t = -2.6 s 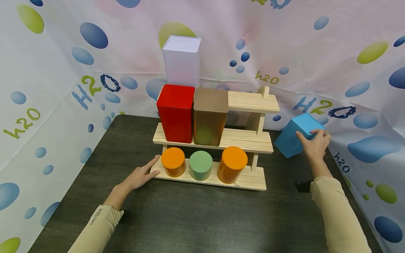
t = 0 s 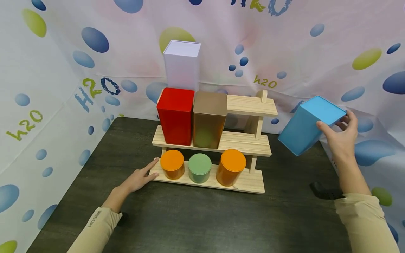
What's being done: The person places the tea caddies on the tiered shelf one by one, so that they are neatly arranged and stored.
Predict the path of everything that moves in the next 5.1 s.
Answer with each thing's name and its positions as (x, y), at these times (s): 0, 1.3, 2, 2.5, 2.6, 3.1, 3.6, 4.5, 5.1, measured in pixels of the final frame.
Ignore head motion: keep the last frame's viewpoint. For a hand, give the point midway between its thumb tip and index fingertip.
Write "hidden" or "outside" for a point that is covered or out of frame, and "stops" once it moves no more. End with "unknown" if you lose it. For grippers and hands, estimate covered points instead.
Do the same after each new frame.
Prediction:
blue rectangular tea caddy: (311, 125) (277, 92) (253, 88) (247, 83) (247, 82) (241, 80) (230, 77) (217, 73) (215, 73)
right hand: (335, 115) (298, 78) (272, 71) (262, 64) (262, 64) (256, 62) (243, 61) (230, 59) (228, 58)

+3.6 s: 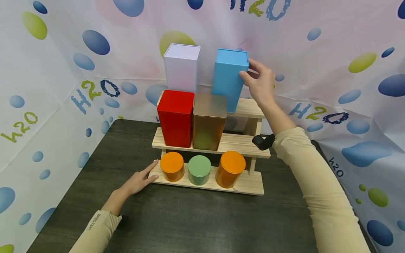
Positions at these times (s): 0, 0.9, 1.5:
blue rectangular tea caddy: (229, 79) (217, 76) (214, 75)
right hand: (242, 64) (229, 62) (227, 61)

